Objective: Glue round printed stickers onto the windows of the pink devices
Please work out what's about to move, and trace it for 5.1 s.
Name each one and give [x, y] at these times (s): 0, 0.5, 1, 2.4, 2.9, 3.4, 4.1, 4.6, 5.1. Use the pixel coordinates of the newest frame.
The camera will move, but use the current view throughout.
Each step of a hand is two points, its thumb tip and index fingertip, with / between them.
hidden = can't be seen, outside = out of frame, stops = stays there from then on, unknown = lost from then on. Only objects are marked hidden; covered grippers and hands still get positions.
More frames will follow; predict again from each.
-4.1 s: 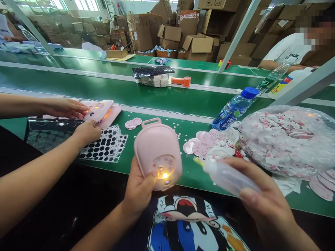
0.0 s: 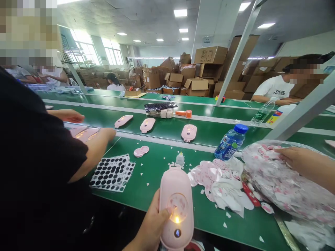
pink device with lit window: [176, 207] [175, 209] [174, 210] hidden [179, 198] [182, 196] [184, 197] [181, 197] [184, 192]
round pink printed sticker: [177, 206] [177, 207] [175, 208] hidden [184, 198] [186, 201] [187, 203] [183, 205] [184, 198]

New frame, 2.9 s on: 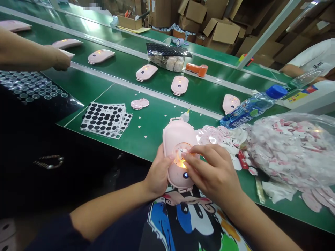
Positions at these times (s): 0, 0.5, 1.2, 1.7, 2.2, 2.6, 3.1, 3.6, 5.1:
pink device with lit window: [180, 152] [184, 150] [188, 152] [185, 151] [190, 147] [195, 143] [193, 141] [193, 143] [191, 76]
pink device with lit window: [101, 56] [101, 56] [101, 56] [101, 56] [101, 56] [101, 56] [101, 56] [101, 56] [152, 66]
small white cartoon sticker: [183, 153] [185, 155] [185, 156] [181, 158] [184, 151] [185, 147] [186, 147] [188, 149] hidden
left hand: [175, 153]/[175, 141] [180, 157]/[175, 140] [184, 158]/[177, 142] [187, 159]/[183, 147] unknown
right hand: [188, 162]/[184, 158] [192, 160]/[202, 132] [193, 159]/[198, 134] [190, 162]/[196, 134] [175, 171]/[169, 151] [193, 157]/[190, 136] [192, 151]/[190, 137] [193, 153]/[192, 140] [222, 135]/[224, 125]

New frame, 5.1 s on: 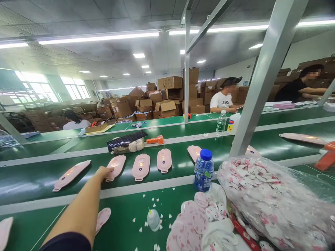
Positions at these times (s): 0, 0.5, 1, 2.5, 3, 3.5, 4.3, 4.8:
pink device with lit window: [116, 167] [110, 182] outside hidden hidden outside outside outside
small glue bottle with yellow tip: [153, 220] [153, 220] [154, 232] outside outside outside hidden hidden
left hand: [118, 156]/[116, 156] [113, 194]/[113, 185] outside unknown
right hand: [203, 232]/[198, 210] outside [159, 233]/[158, 217] [194, 233]/[196, 231] unknown

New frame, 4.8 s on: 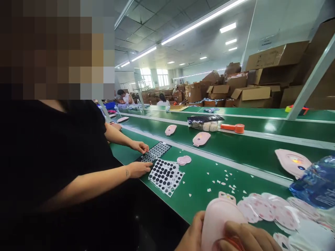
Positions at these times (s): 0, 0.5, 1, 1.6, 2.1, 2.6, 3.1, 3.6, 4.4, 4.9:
pink device with lit window: [222, 223] [224, 233] [218, 233] [195, 212] [204, 207] [211, 211] [213, 213] [213, 213] [215, 216] [182, 194]
small glue bottle with yellow tip: hidden hidden hidden [231, 202] [266, 246] outside [257, 250] outside outside [255, 204]
round pink printed sticker: [228, 247] [227, 244] [225, 242] [195, 208] [207, 214] [215, 229] [216, 233] [216, 235] [219, 238] [183, 202]
left hand: outside/[213, 219] outside/[215, 216] [212, 238]/[202, 205] [194, 210]/[185, 189] [203, 217]/[193, 190] [209, 232]/[199, 198] [211, 233]/[201, 200] [211, 234]/[200, 199] [210, 237]/[200, 200] [186, 204]/[174, 183]

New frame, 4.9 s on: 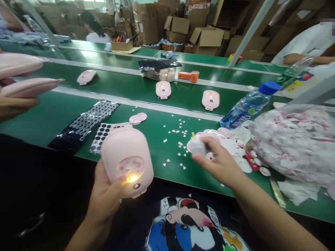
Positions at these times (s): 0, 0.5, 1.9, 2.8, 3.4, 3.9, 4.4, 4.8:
pink device with lit window: [127, 162] hidden [167, 175] [155, 178] [161, 177] [166, 176] [173, 177] [176, 178]
small glue bottle with yellow tip: [196, 146] [171, 137] stops
round pink printed sticker: hidden [202, 137] [166, 188] [156, 184] [163, 182] [168, 181] [174, 185] [177, 186]
small white cartoon sticker: hidden hidden hidden hidden hidden [251, 161] [179, 188] [176, 187]
right hand: [192, 155]/[193, 145] [204, 138]/[201, 133] [171, 194]/[164, 189] [230, 148]/[231, 147] [303, 123]/[307, 125] [264, 156]/[264, 153] [185, 192]/[178, 188] [185, 193]/[175, 185]

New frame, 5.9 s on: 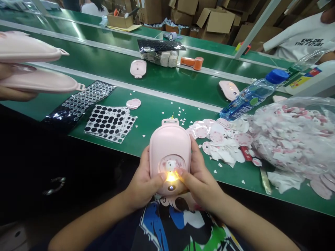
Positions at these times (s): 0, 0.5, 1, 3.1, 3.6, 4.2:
pink device with lit window: [170, 158] [170, 159] [144, 151] [98, 98] [98, 98] hidden
round pink printed sticker: [171, 166] [171, 169] [142, 162] hidden hidden hidden
small white cartoon sticker: [171, 165] [170, 168] [140, 159] hidden hidden hidden
left hand: [166, 170]/[158, 144] [172, 171]/[165, 152] [148, 154]/[138, 138] [122, 83]/[125, 83] [118, 119]/[140, 104] [156, 172]/[163, 161]
right hand: [179, 168]/[191, 136] [178, 175]/[193, 141] [185, 187]/[192, 146] [213, 160]/[207, 155] [159, 195]/[143, 180] [221, 177]/[216, 172]

